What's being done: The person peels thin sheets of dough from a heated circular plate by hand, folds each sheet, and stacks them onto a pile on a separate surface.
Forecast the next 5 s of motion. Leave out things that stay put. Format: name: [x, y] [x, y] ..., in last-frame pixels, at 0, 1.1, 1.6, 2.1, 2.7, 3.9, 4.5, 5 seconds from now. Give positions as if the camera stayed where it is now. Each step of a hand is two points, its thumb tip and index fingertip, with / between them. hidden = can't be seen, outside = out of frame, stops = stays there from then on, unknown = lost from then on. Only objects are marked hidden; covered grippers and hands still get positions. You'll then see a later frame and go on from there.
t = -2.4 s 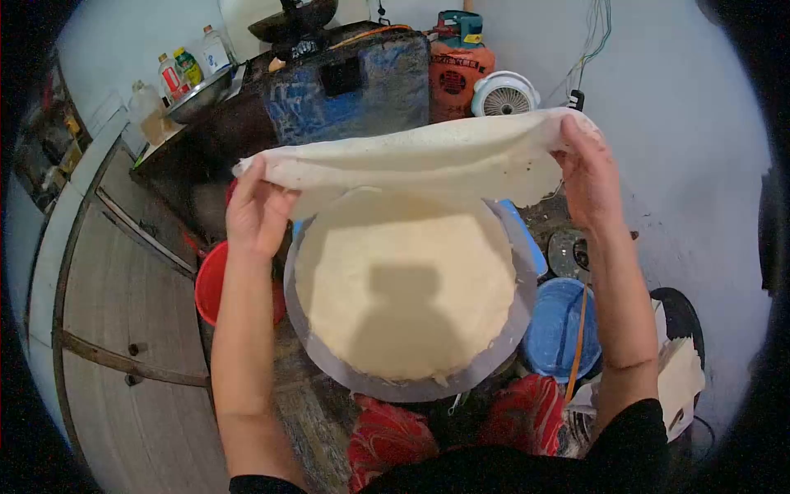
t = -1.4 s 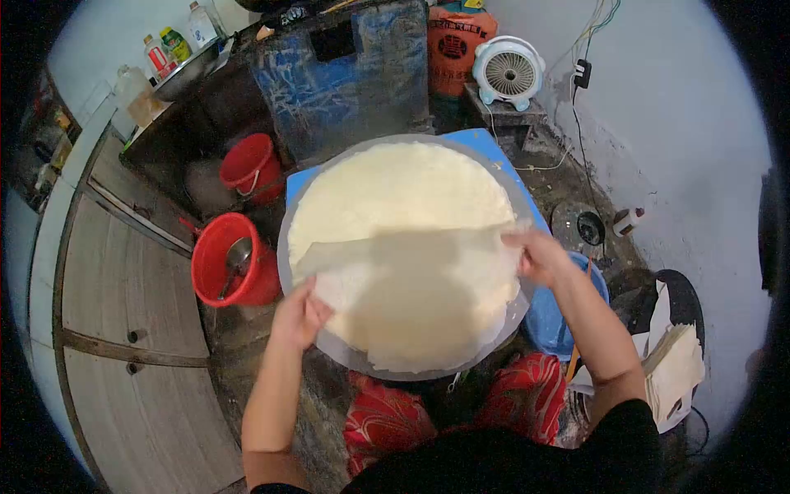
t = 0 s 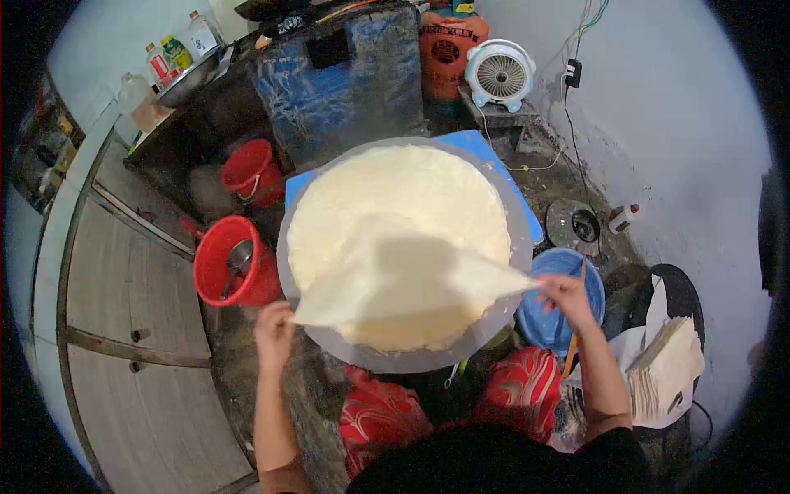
thin pale dough sheet: [407, 274] [409, 311] [422, 340] [423, 234] [415, 320] [429, 293] [435, 277] [433, 272]
left hand: [294, 322]/[292, 313] [300, 357]/[296, 356] [259, 353]/[261, 345] [245, 281]/[249, 269] [276, 354]/[276, 350] [354, 321]/[353, 306] [466, 252]/[474, 225] [482, 246]/[479, 214]
right hand: [545, 289]/[539, 282] [535, 310]/[536, 311] [579, 270]/[572, 268] [593, 202]/[580, 195] [546, 309]/[541, 307] [549, 280]/[546, 280] [546, 285]/[544, 288] [539, 290]/[537, 292]

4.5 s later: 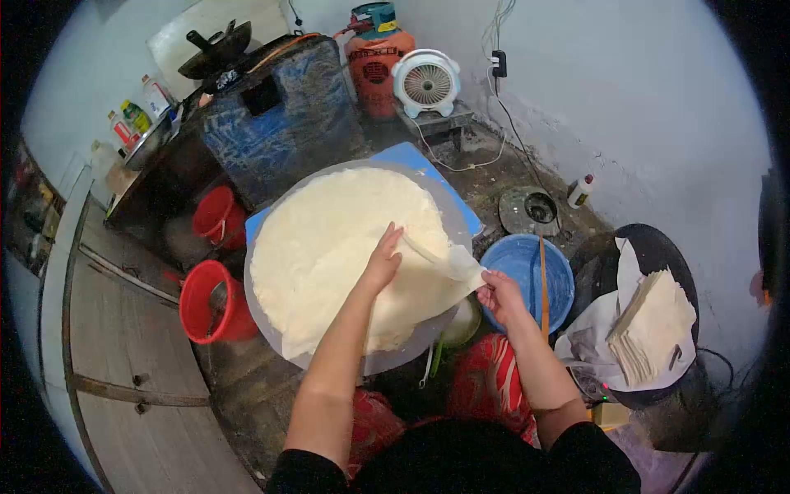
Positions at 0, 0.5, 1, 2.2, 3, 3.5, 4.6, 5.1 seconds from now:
thin pale dough sheet: [377, 284] [378, 280] [361, 291] [341, 304] [351, 289] [383, 270] [379, 274] [382, 267]
left hand: [401, 256]/[404, 230] [422, 249]/[413, 219] [445, 345]/[426, 308] [292, 347]/[292, 355] [286, 334]/[287, 332] [405, 318]/[393, 289] [364, 278]/[363, 272] [369, 277]/[362, 263]
right hand: [486, 272]/[486, 275] [483, 278]/[483, 281] [427, 269]/[426, 267] [379, 304]/[373, 279] [369, 329]/[360, 312] [399, 293]/[407, 276] [388, 319]/[396, 313] [390, 323]/[397, 313]

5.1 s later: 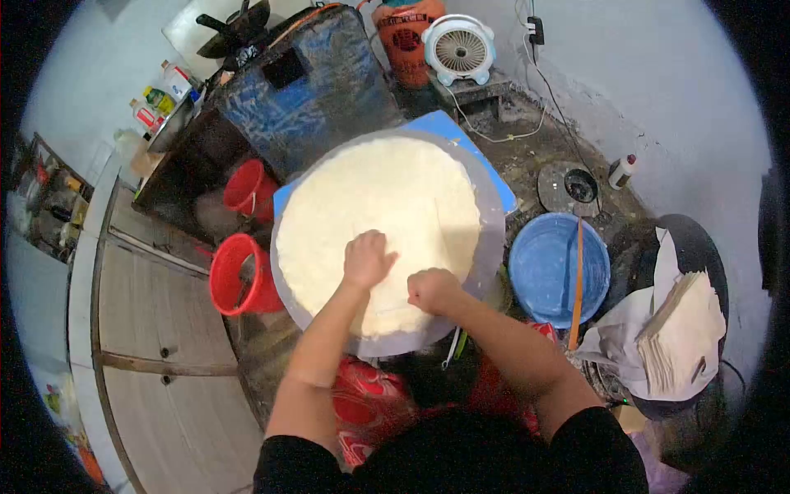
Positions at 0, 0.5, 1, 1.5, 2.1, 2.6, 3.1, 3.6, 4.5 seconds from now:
thin pale dough sheet: [405, 245] [400, 248] [427, 270] [708, 261] [695, 321] [693, 324] [684, 331] [694, 322] [694, 322]
left hand: [394, 253]/[387, 239] [394, 289]/[370, 261] [383, 269]/[393, 263] [711, 265]/[712, 234] [667, 332]/[676, 317] [668, 331]/[673, 312] [660, 387]/[683, 367] [552, 338]/[559, 317] [304, 315]/[317, 315]
right hand: [412, 303]/[421, 292] [432, 265]/[444, 238] [466, 269]/[458, 255] [739, 301]/[744, 273] [712, 344]/[712, 342] [713, 349]/[722, 349] [696, 319]/[698, 304] [688, 335]/[694, 322] [349, 338]/[345, 317]

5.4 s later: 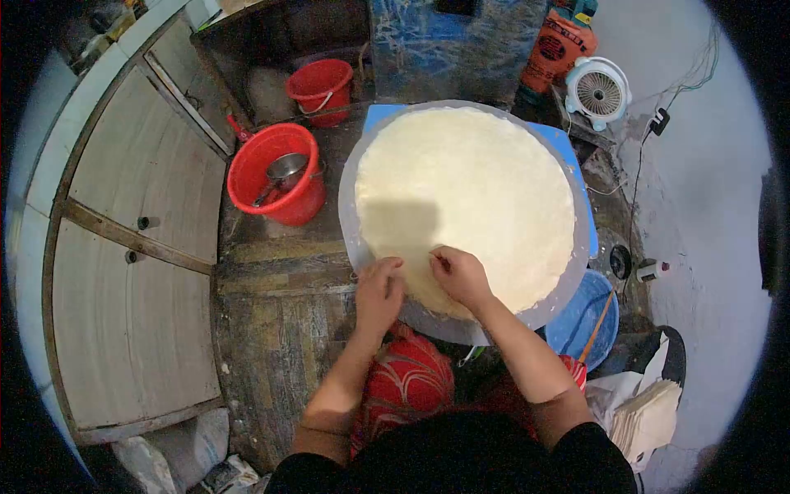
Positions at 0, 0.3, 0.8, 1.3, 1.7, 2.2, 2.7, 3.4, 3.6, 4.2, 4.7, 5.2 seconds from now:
thin pale dough sheet: [464, 210] [463, 210] [526, 170] [609, 151] [551, 162] [497, 226] [461, 273] [441, 250] [433, 254] [455, 260] [505, 150] [467, 256]
left hand: [399, 275]/[397, 262] [417, 291]/[413, 269] [418, 293]/[413, 268] [566, 324]/[560, 217] [531, 206]/[527, 166] [406, 266]/[437, 251] [385, 342]/[395, 334] [339, 349]/[350, 342] [311, 340]/[322, 331] [238, 250]/[259, 234] [333, 118]/[354, 115] [343, 280]/[347, 278]
right hand: [434, 264]/[435, 259] [442, 240]/[447, 239] [605, 145]/[592, 144] unknown

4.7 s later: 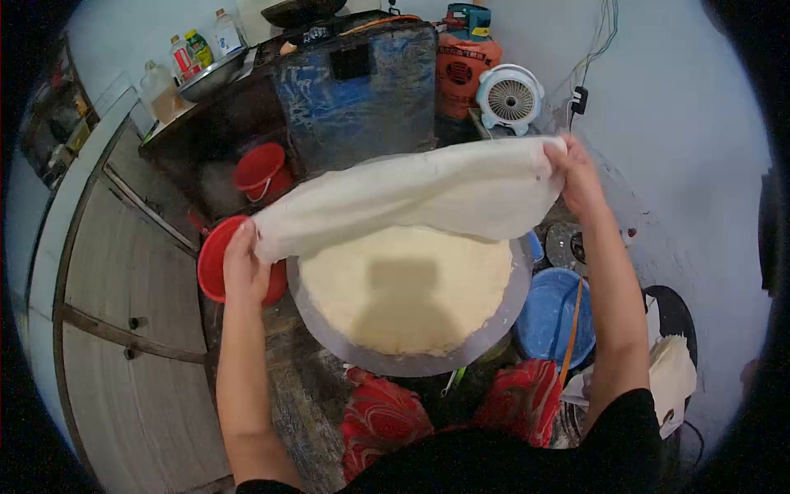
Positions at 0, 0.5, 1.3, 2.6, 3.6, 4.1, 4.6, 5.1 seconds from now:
thin pale dough sheet: [413, 195] [418, 297] [424, 305] [414, 300] [398, 305] [388, 308] [412, 312] [424, 257]
left hand: [249, 221]/[266, 212] [303, 344]/[307, 342] [484, 363]/[465, 318] [466, 290]/[455, 268] [466, 376]/[463, 351] [345, 345]/[316, 326] [327, 354]/[325, 354] [272, 258]/[277, 257]
right hand: [553, 145]/[550, 137] [532, 308]/[535, 294] [527, 293]/[524, 286] [510, 284]/[501, 270] [407, 348]/[411, 331] [454, 315]/[450, 301] [539, 275]/[528, 279] [554, 170]/[538, 178]

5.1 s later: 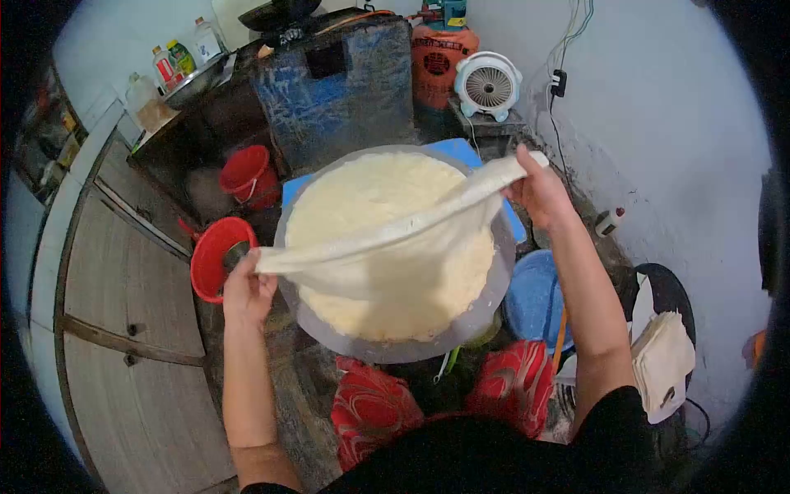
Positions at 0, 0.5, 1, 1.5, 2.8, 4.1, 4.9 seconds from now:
thin pale dough sheet: [397, 241] [405, 280] [411, 284] [418, 287] [432, 278] [389, 285] [389, 287]
left hand: [255, 251]/[260, 251] [295, 318]/[298, 316] [362, 313]/[363, 302] [411, 258]/[433, 252] [445, 230]/[445, 216] [431, 341]/[434, 302] [372, 324]/[370, 294]
right hand: [522, 148]/[508, 158] [513, 260]/[507, 262] [510, 281]/[508, 268] [491, 317]/[476, 310] [516, 279]/[511, 275] [433, 268]/[434, 244] [431, 303]/[430, 271]

